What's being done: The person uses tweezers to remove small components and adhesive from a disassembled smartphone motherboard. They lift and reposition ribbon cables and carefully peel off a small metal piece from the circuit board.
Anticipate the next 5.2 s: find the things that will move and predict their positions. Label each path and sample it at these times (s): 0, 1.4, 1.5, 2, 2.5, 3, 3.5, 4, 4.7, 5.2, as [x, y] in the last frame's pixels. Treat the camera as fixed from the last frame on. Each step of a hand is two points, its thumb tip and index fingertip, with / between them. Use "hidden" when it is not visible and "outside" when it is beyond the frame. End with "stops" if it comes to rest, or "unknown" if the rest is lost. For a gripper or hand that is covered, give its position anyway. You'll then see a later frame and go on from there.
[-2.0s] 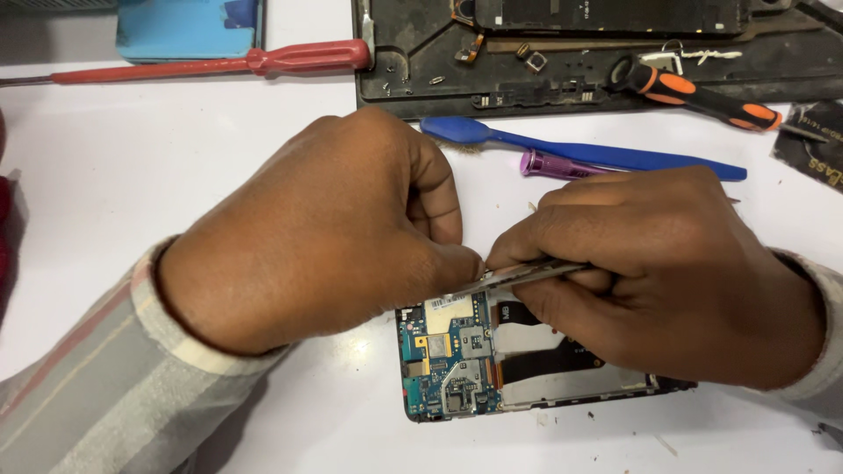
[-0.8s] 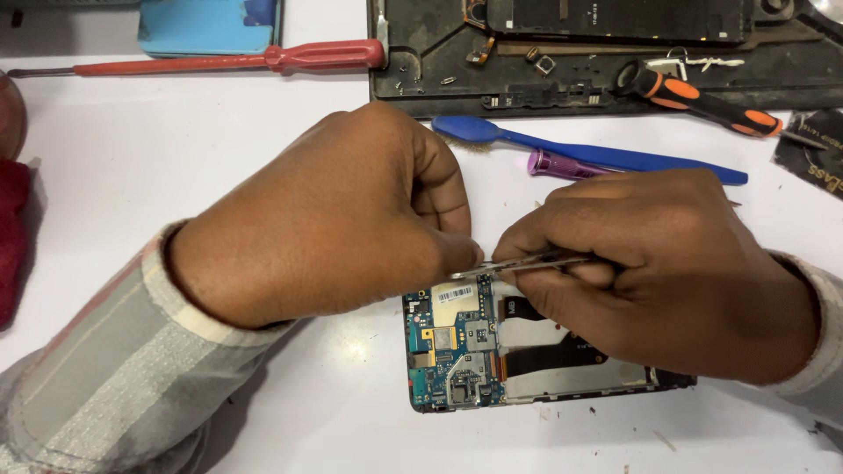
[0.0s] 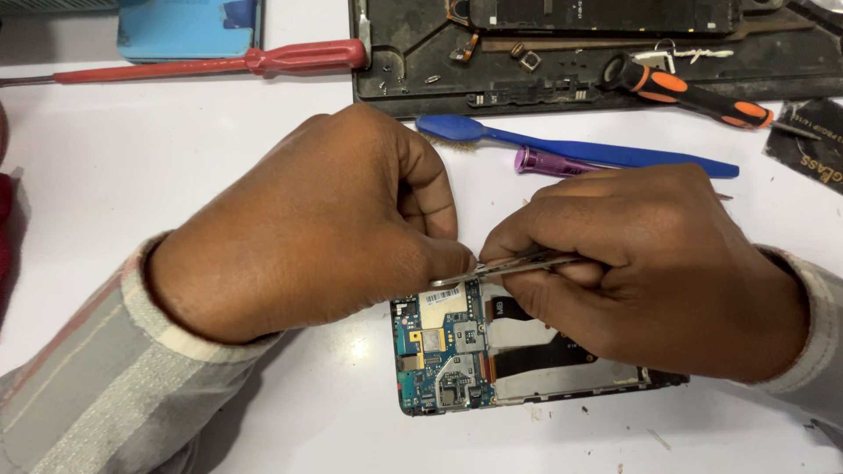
black curved-tip metal tweezers: [543, 262] [550, 212] [550, 207] [584, 190] [599, 183] [610, 173] [618, 174] [624, 168] [613, 176] [640, 189]
left hand: [462, 266]/[422, 262] [448, 269]/[427, 248] [451, 267]/[421, 247] [447, 249]/[439, 232] [467, 243]/[448, 209] [494, 236]/[466, 168] [500, 241]/[466, 175] [492, 237]/[459, 172] [471, 237]/[454, 197] [457, 234]/[451, 211]
right hand: [512, 283]/[500, 267] [498, 257]/[529, 263] [492, 254]/[532, 266] [541, 248]/[560, 235] [549, 241]/[566, 231] [559, 225]/[580, 224] [571, 232]/[575, 217] [580, 233]/[589, 226] [561, 228]/[587, 232] [587, 245]/[578, 219]

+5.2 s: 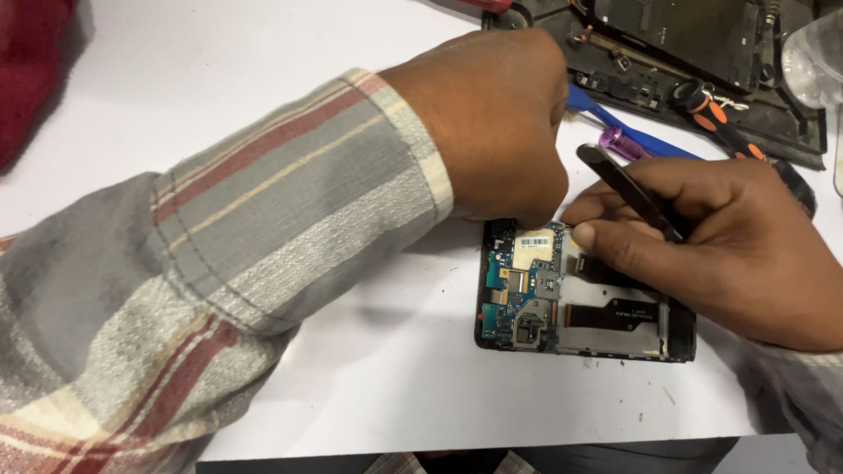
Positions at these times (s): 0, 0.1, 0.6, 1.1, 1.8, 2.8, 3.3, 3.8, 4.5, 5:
black curved-tip metal tweezers: [645, 203] [639, 200] [629, 198] [630, 198] [632, 186] [642, 178] [636, 178] [627, 185] [612, 188] [611, 182]
left hand: [515, 200]/[507, 179] [517, 203]/[513, 176] [537, 207]/[516, 159] [545, 214]/[520, 160] [548, 215]/[519, 161] [541, 221]/[510, 172] [532, 225]/[501, 181] [540, 219]/[508, 179] [512, 210]/[503, 170] [512, 217]/[486, 205]
right hand: [593, 242]/[583, 221] [598, 240]/[588, 228] [570, 228]/[580, 226] [576, 228]/[585, 226] [578, 223]/[585, 228] [595, 219]/[602, 230] [583, 220]/[590, 222] [580, 228]/[590, 232] [554, 224]/[570, 235] [572, 207]/[580, 230]

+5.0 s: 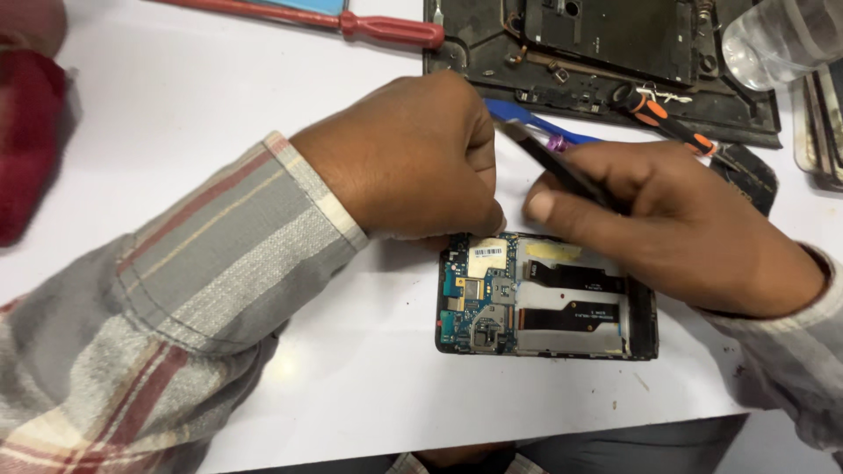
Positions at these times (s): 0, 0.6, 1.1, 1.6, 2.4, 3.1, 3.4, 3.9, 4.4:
black curved-tip metal tweezers: [577, 180] [639, 130] [702, 104] [679, 118] [670, 123] [703, 102] [698, 124] [669, 138] [663, 128]
left hand: [480, 225]/[452, 216] [484, 253]/[447, 233] [478, 222]/[446, 238] [487, 264]/[443, 235] [488, 257]/[440, 238] [480, 241]/[436, 242] [459, 213]/[424, 224] [455, 206]/[434, 211] [463, 206]/[447, 211]
right hand: [543, 209]/[555, 229] [592, 137]/[567, 157] [674, 105]/[609, 151] [648, 116]/[593, 161] [639, 125]/[589, 168] [692, 102]/[603, 167] [742, 77]/[608, 146] [739, 70]/[602, 142] [699, 79]/[599, 144]

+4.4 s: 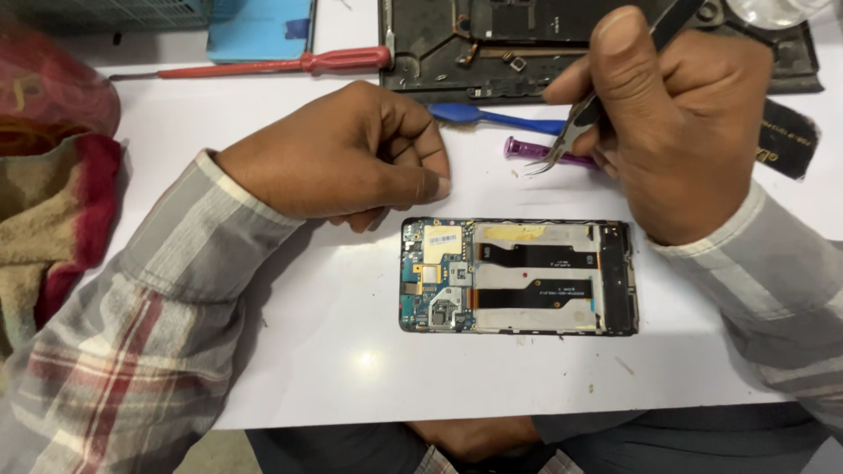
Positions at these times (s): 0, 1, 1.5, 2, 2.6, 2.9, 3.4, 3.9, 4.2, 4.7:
black curved-tip metal tweezers: [613, 86] [606, 68] [632, 223] [579, 214] [567, 207] [553, 208] [533, 196] [545, 195] [557, 156] [586, 119]
black ribbon cable with bent end: [536, 257] [536, 257] [530, 243] [511, 251] [515, 254] [528, 257] [551, 263] [557, 262] [558, 254] [558, 254]
left hand: [442, 193]/[431, 199] [435, 269]/[455, 201] [448, 259]/[455, 190] [464, 253]/[460, 193] [453, 244]/[443, 204] [465, 245]/[452, 198] [464, 255]/[453, 184] [465, 256]/[447, 190] [482, 259]/[483, 163] [484, 256]/[453, 172]
right hand: [617, 32]/[566, 113] [576, 87]/[557, 114] [574, 252]/[563, 220] [525, 243]/[544, 244] [519, 250]/[580, 258] [518, 257]/[564, 260] [511, 259]/[558, 251] [521, 256]/[561, 248] [510, 196]/[555, 208] [541, 135]/[562, 158]

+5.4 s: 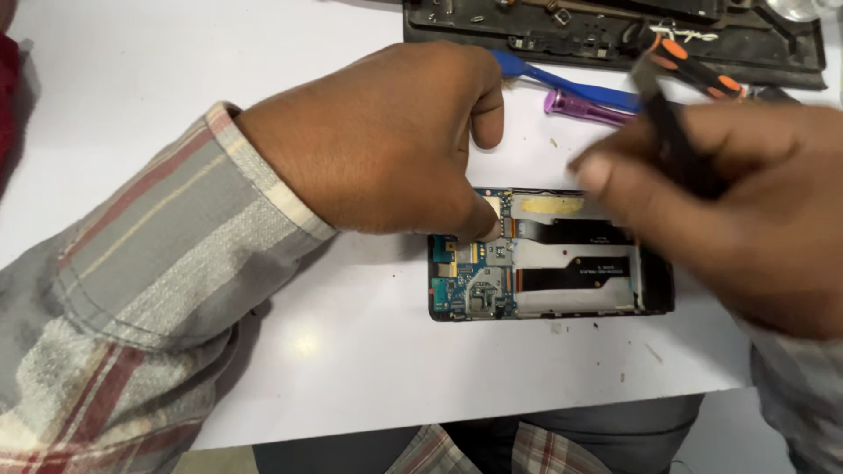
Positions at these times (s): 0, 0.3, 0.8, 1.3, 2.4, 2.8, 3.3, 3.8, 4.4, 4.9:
black curved-tip metal tweezers: [685, 158] [614, 256] [606, 234] [604, 235] [593, 213] [587, 217] [597, 235] [613, 247] [599, 240] [593, 242]
wide black ribbon cable with orange connector: [577, 275] [530, 279] [546, 276] [543, 278] [528, 276] [525, 279] [531, 278] [535, 278] [529, 279] [525, 279]
left hand: [468, 232]/[461, 150] [472, 235]/[470, 144] [481, 225]/[466, 156] [466, 221]/[457, 154] [487, 218]/[460, 149] [475, 212]/[458, 148] [476, 221]/[465, 152] [474, 227]/[456, 158] [472, 223]/[451, 163] [466, 213]/[453, 164]
right hand: [567, 154]/[564, 157] [566, 291]/[580, 283] [553, 269]/[591, 281] [548, 271]/[591, 283] [540, 280]/[581, 277] [543, 285]/[580, 280] [550, 284]/[575, 277] [565, 289]/[583, 275] [541, 282]/[577, 281] [539, 280]/[569, 278]

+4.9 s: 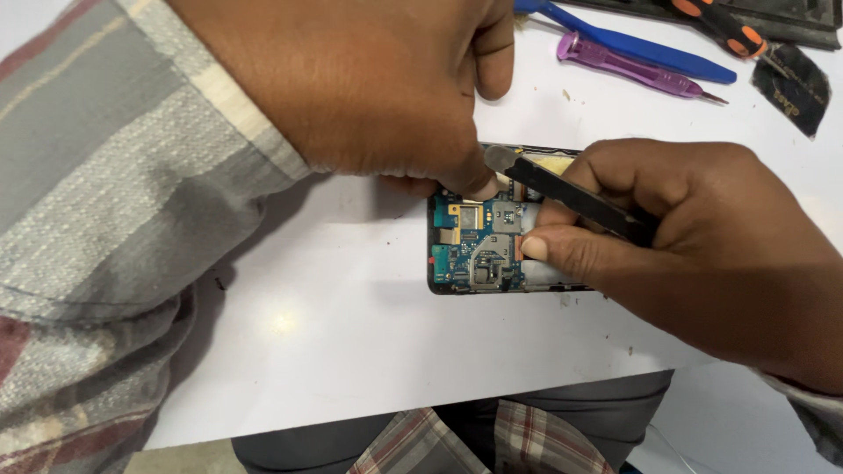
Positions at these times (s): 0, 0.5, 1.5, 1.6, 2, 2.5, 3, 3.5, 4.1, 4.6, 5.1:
black curved-tip metal tweezers: [593, 208] [590, 205] [721, 103] [686, 178] [628, 247] [650, 234] [601, 202] [607, 195] [655, 244] [703, 293] [697, 331]
wide black ribbon cable with orange connector: [522, 248] [522, 249] [581, 245] [581, 245] [525, 252] [550, 252] [525, 251] [532, 249] [586, 244] stops
left hand: [463, 174]/[449, 117] [450, 184]/[444, 103] [469, 196]/[455, 108] [470, 197]/[460, 102] [471, 204]/[459, 105] [479, 202]/[470, 97] [461, 192]/[459, 104] [459, 179]/[444, 139] [471, 173]/[444, 135] [480, 179]/[458, 130] [474, 178]/[443, 149]
right hand: [536, 248]/[566, 247] [535, 252]/[578, 249] [650, 142]/[630, 202] [640, 194]/[619, 215] [594, 280]/[574, 264] [594, 278]/[575, 246] [541, 253]/[567, 233] [552, 246]/[576, 232] [683, 124]/[636, 178] [648, 295]/[661, 266] [635, 302]/[659, 284]

